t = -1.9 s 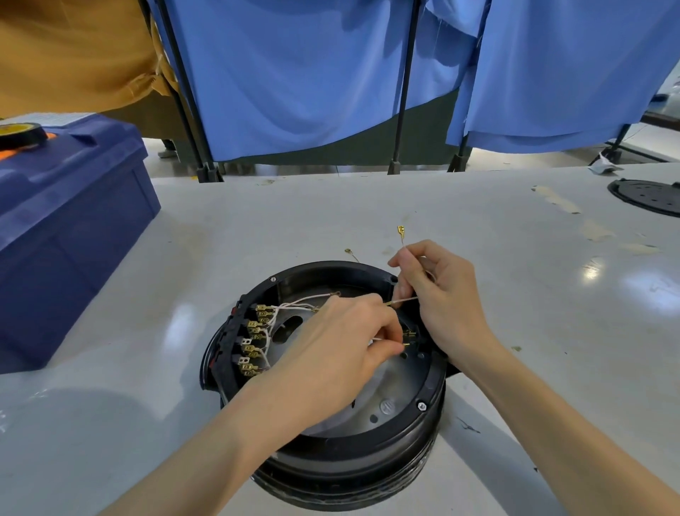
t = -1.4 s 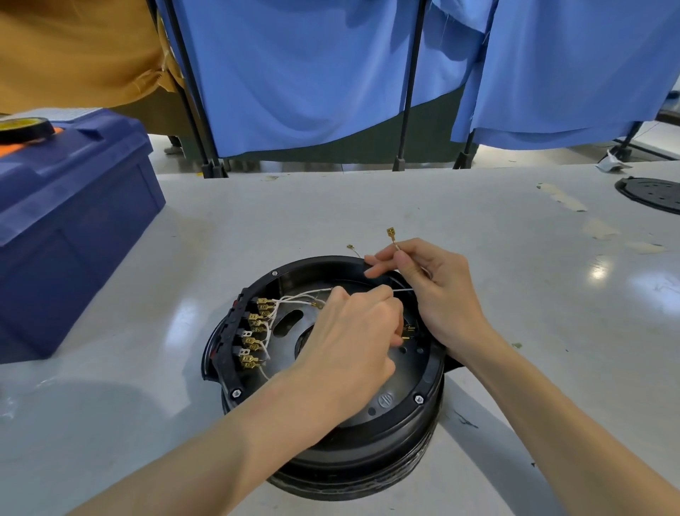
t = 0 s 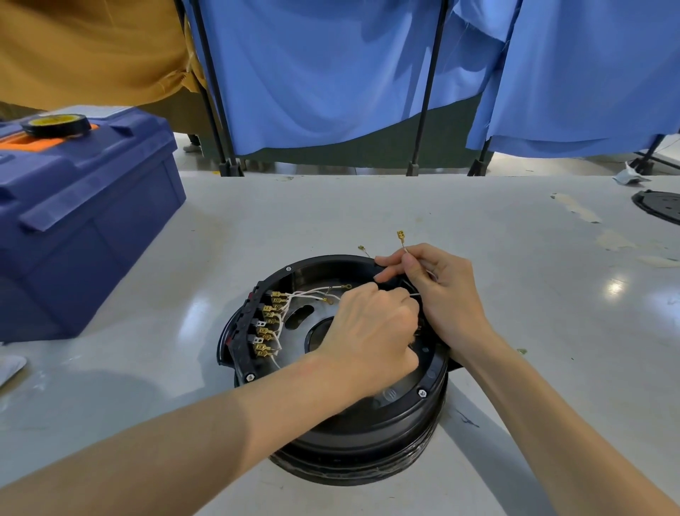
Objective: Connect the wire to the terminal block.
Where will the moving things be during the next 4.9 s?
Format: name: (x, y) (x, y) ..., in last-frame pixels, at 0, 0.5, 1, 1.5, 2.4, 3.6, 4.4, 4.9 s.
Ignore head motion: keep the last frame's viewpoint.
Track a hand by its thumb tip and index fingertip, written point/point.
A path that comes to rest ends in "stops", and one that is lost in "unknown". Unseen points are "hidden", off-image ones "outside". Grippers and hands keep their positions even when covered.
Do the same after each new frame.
short white wire with brass terminals: (423, 279) (424, 280) (423, 281) (423, 281) (422, 282) (293, 309) (269, 330) (268, 329)
left hand: (400, 358)/(402, 341) (412, 324)/(400, 315) (404, 346)/(423, 350) (392, 343)/(399, 335) (401, 338)/(414, 342) (254, 278)/(268, 270) (254, 287)/(263, 275) (254, 288)/(263, 274)
right hand: (402, 254)/(386, 262) (402, 254)/(387, 265) (402, 254)/(385, 267) (401, 254)/(386, 266) (399, 256)/(382, 267) (293, 307)/(298, 323) (269, 333)/(274, 350) (270, 331)/(276, 346)

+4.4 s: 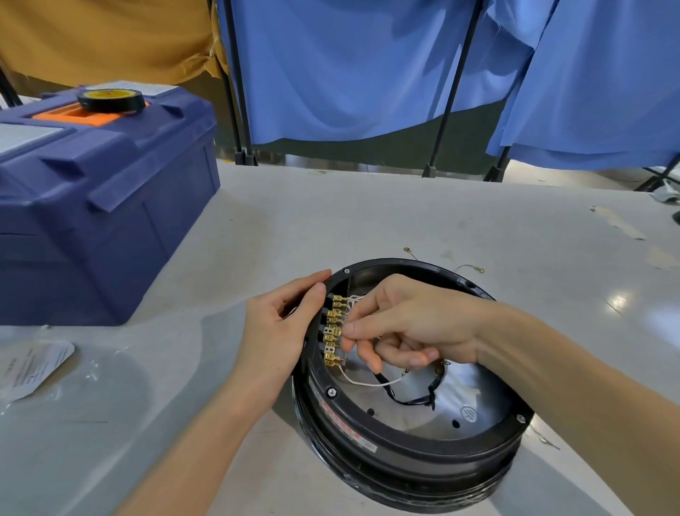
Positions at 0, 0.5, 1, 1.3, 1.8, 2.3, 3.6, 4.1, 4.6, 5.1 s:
round black appliance base: (409, 378) (409, 380) (406, 381) (410, 383) (414, 381) (409, 360) (411, 360) (411, 360) (407, 378) (407, 378)
short white wire with brass terminals: (348, 334) (348, 333) (393, 343) (391, 323) (406, 319) stops
short white wire with brass terminals: (413, 256) (413, 256) (413, 256) (413, 256) (413, 256) (413, 256) (415, 246) (406, 262) (374, 303) (343, 359)
left hand: (321, 286)/(330, 273) (321, 287)/(330, 272) (325, 285)/(332, 269) (326, 287)/(333, 271) (326, 288)/(336, 273) (374, 263)/(377, 251) (410, 238)/(412, 225) (408, 250)/(416, 260) (346, 260)/(352, 256) (321, 304)/(313, 273)
right hand: (344, 336)/(350, 355) (343, 334)/(355, 352) (334, 336)/(338, 348) (331, 317)/(335, 350) (426, 274)/(413, 302) (455, 262)/(446, 259) (418, 240)/(417, 247) (406, 267)/(414, 276) (381, 304)/(387, 314) (345, 359)/(350, 378)

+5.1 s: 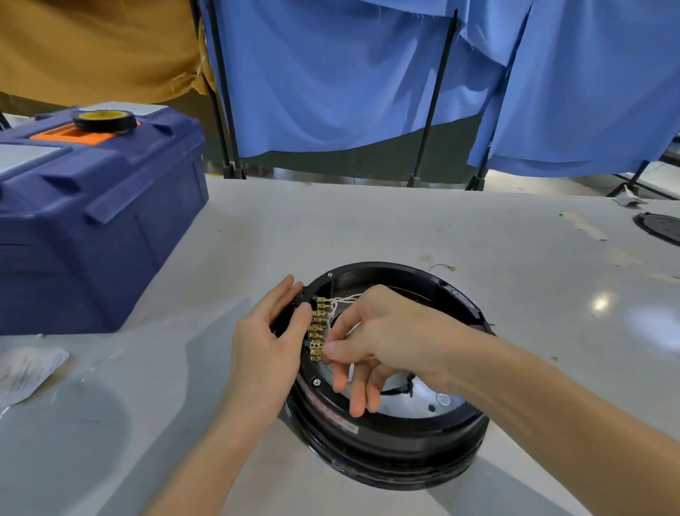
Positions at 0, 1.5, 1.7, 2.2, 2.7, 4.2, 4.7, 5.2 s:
round black appliance base: (388, 372) (399, 370) (398, 371) (393, 374) (394, 358) (416, 341) (416, 341) (393, 355)
short white wire with brass terminals: (325, 351) (322, 346) (323, 345) (353, 342) stops
short white wire with brass terminals: (439, 265) (439, 265) (439, 265) (439, 265) (439, 265) (426, 236) (422, 257) (442, 328)
left hand: (305, 304)/(298, 276) (307, 308)/(300, 338) (308, 309)/(299, 339) (310, 301)/(291, 319) (388, 266)/(395, 245) (428, 238)/(437, 244) (428, 259)/(435, 260) (462, 319)/(462, 322)
right hand: (326, 351)/(330, 367) (330, 334)/(336, 315) (328, 335)/(332, 319) (334, 302)/(345, 312) (443, 266)/(436, 259) (442, 220)/(424, 228) (428, 248)/(428, 259) (442, 279)/(428, 270)

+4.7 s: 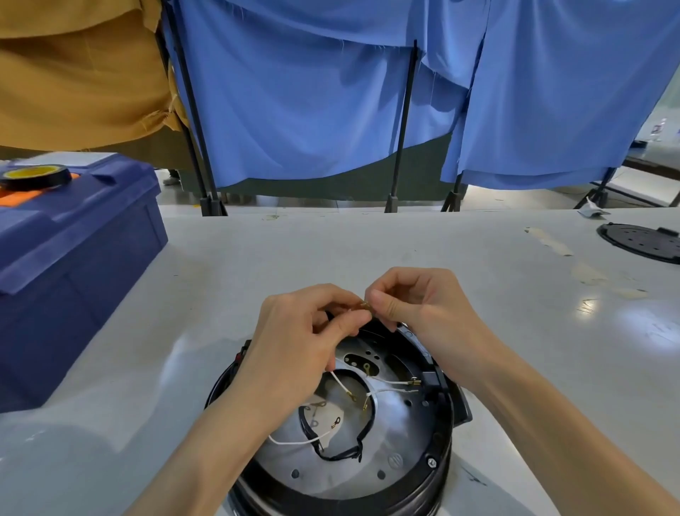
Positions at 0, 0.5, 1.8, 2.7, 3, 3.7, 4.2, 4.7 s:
short white wire with brass terminals: (361, 305) (391, 379) (398, 378) hidden hidden hidden hidden (394, 384)
left hand: (364, 309)/(369, 311) (408, 369)/(410, 371) (405, 375)/(409, 374) (393, 367)/(403, 378) (393, 371)/(409, 384) (390, 436)/(388, 408) (389, 417)/(398, 402) (408, 393)/(395, 374)
right hand: (367, 295)/(368, 307) (394, 320)/(379, 312) stops

